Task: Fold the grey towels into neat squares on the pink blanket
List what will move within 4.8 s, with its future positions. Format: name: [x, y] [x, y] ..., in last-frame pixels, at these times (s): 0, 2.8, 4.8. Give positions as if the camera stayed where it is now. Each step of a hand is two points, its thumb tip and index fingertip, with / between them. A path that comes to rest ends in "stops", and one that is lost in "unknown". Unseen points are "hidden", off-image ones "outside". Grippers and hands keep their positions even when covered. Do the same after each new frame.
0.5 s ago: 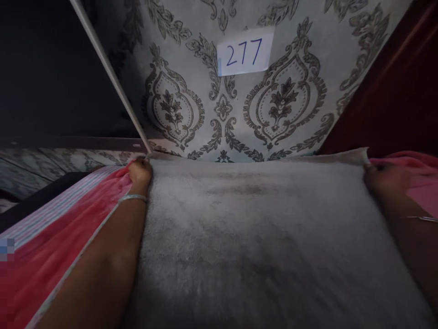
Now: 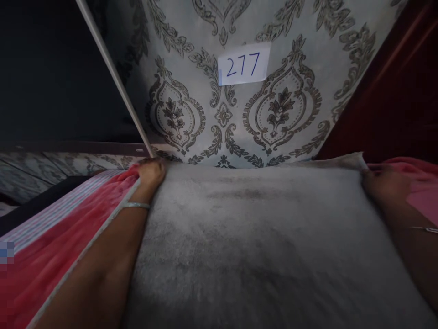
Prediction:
grey plush towel: [264, 256] outside [230, 257]
left hand: [162, 164]/[160, 164] outside unknown

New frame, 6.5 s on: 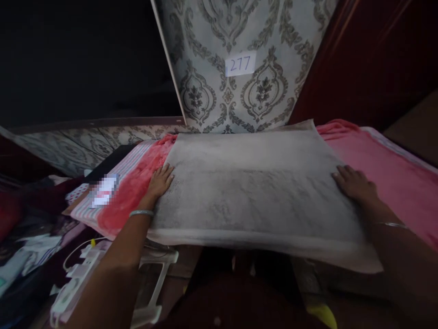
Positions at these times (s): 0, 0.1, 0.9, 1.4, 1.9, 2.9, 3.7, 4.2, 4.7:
left hand: [172, 176]/[172, 168] [172, 176]/[172, 168] [157, 207]/[160, 196] [177, 203]/[176, 194] [237, 221]/[237, 201] [234, 220]/[231, 201] [191, 209]/[184, 195] [175, 206]/[173, 196] [170, 207]/[165, 196]
right hand: [333, 173]/[336, 168] [339, 179]/[344, 174] [404, 224]/[408, 226] [381, 218]/[384, 209] [257, 219]/[249, 203] [267, 175]/[270, 166] [223, 186]/[224, 173] [208, 193]/[208, 181] [205, 181]/[204, 172]

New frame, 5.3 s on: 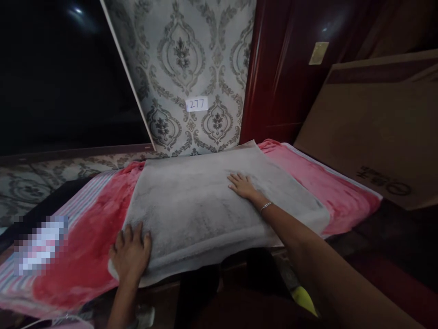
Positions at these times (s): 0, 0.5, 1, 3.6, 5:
grey plush towel: [209, 203] [209, 205] [212, 202] [209, 200] [218, 200]
left hand: [145, 234]/[139, 225] [124, 222]/[119, 222] [133, 202]/[131, 214] [134, 198]/[124, 205] [122, 237]/[116, 245]
right hand: [229, 186]/[227, 178] [292, 186]/[294, 184] [293, 180]/[295, 182] [253, 162]/[254, 160] [314, 193]/[315, 195]

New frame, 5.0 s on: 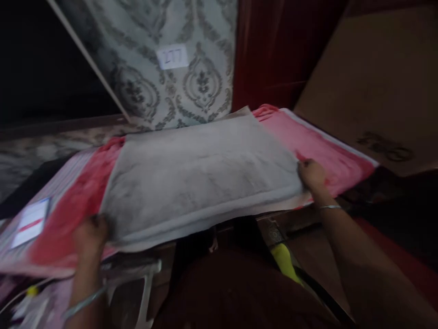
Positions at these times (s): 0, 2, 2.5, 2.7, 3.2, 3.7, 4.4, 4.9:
grey plush towel: [202, 175] [214, 170] [215, 174] [216, 175] [213, 173] [209, 174] stops
left hand: [103, 216]/[101, 222] [89, 239]/[93, 246] [99, 251]/[108, 260] [95, 252]/[100, 262] [93, 253]/[97, 256] [167, 193]/[160, 180] [174, 194]/[169, 182] [137, 203]/[134, 193]
right hand: [301, 163]/[302, 165] [309, 176]/[315, 176] unknown

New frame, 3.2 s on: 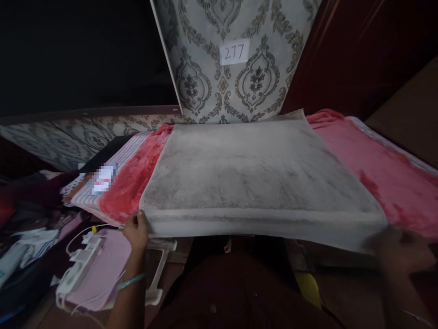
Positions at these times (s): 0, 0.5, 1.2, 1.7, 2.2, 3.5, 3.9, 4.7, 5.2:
grey plush towel: [248, 172] [239, 170] stops
left hand: [139, 213]/[140, 216] [202, 181]/[197, 167] [207, 183]/[204, 171] [175, 183]/[174, 173] [176, 184]/[168, 174] [157, 196]/[162, 186] [160, 197]/[163, 187] [159, 195]/[162, 186] [178, 184]/[178, 175]
right hand: [388, 224]/[394, 225] [229, 189]/[226, 175] [317, 181]/[321, 172] unknown

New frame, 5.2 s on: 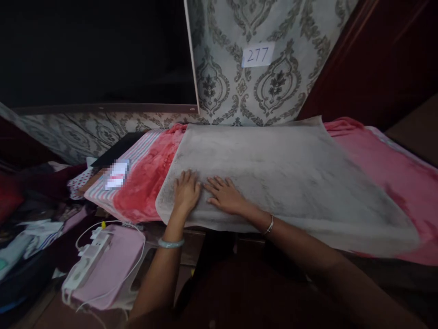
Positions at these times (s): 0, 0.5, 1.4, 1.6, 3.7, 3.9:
left hand: [195, 183]/[194, 174] [203, 185]/[200, 175] [232, 164]/[231, 155] [236, 164]/[234, 154] [201, 139]/[195, 134] [201, 139]/[196, 134]
right hand: [208, 200]/[204, 186] [321, 188]/[324, 180] [305, 169]/[304, 159] [313, 164]/[312, 155] unknown

